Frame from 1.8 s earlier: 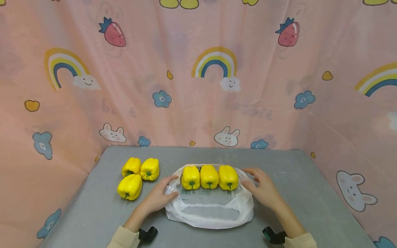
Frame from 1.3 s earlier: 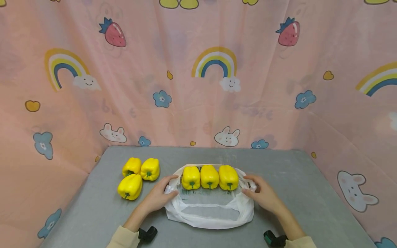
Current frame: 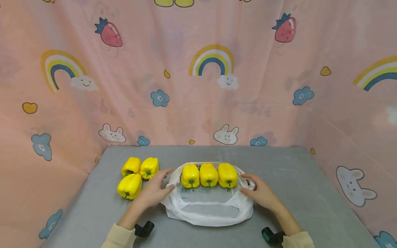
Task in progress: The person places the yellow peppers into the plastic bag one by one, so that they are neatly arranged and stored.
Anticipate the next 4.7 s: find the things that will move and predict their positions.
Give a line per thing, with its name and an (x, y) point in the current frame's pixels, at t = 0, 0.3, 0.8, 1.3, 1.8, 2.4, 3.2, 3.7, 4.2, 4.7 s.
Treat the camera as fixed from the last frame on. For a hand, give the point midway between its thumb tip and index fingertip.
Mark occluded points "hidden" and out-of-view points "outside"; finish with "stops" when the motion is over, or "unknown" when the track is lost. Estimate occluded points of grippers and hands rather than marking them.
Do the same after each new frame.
yellow bell pepper: (130, 186) (130, 186) (130, 186) (130, 186) (130, 186) (131, 187) (132, 186) (135, 184) (144, 182) (157, 182)
left hand: (180, 177) (176, 174) (160, 170) (138, 171) (133, 177) (140, 180) (143, 179) (146, 179) (155, 177) (168, 178)

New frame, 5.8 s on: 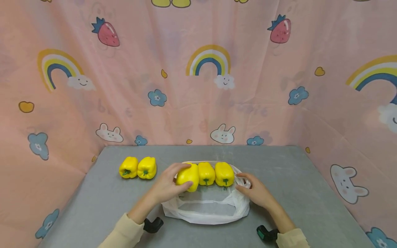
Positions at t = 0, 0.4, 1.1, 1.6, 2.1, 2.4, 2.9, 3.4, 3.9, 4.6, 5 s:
yellow bell pepper: (188, 178) (197, 180) (210, 188) (217, 194) (223, 198) (226, 198) stops
left hand: (198, 174) (207, 175) (220, 183) (227, 188) (233, 191) (235, 192) (236, 192) (235, 193) (231, 190) (220, 186) (210, 182)

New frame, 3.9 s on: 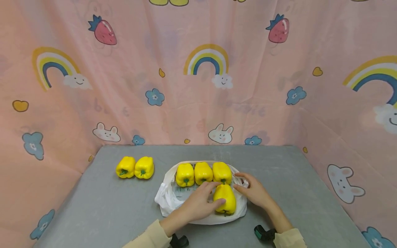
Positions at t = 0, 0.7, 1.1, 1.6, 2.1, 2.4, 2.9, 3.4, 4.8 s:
left hand: (228, 190) (218, 186) (208, 182) (198, 177) (187, 170) (182, 168) (173, 165) (165, 160) (154, 159)

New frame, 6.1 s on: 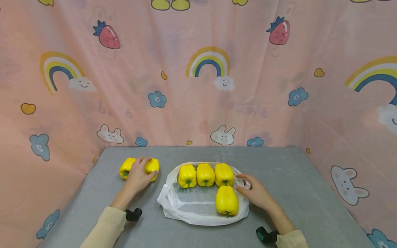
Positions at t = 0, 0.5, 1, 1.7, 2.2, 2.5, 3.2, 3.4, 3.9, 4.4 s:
yellow bell pepper: (151, 169) (152, 170) (153, 169) (156, 168) (158, 167) (159, 166) (162, 167) (164, 168) (171, 171) (178, 177)
left hand: (161, 165) (162, 165) (163, 165) (167, 165) (169, 164) (169, 163) (172, 164) (174, 165) (181, 169) (189, 174)

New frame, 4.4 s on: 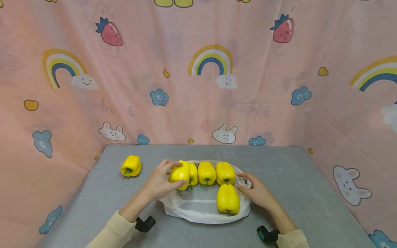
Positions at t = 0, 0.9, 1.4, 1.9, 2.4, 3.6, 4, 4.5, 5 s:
yellow bell pepper: (180, 175) (192, 187) (197, 193) (201, 196) (203, 198) (207, 199) stops
left hand: (190, 173) (204, 185) (208, 191) (211, 192) (214, 191) (215, 191) (215, 191) (212, 188) (202, 181)

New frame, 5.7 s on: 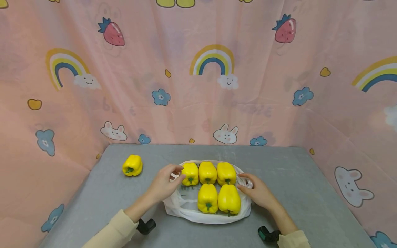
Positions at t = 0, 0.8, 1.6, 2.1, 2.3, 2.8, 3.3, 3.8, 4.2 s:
left hand: (190, 173) (172, 163) (157, 156) (147, 154) (143, 154) (136, 155) (138, 158) (141, 159) (141, 160)

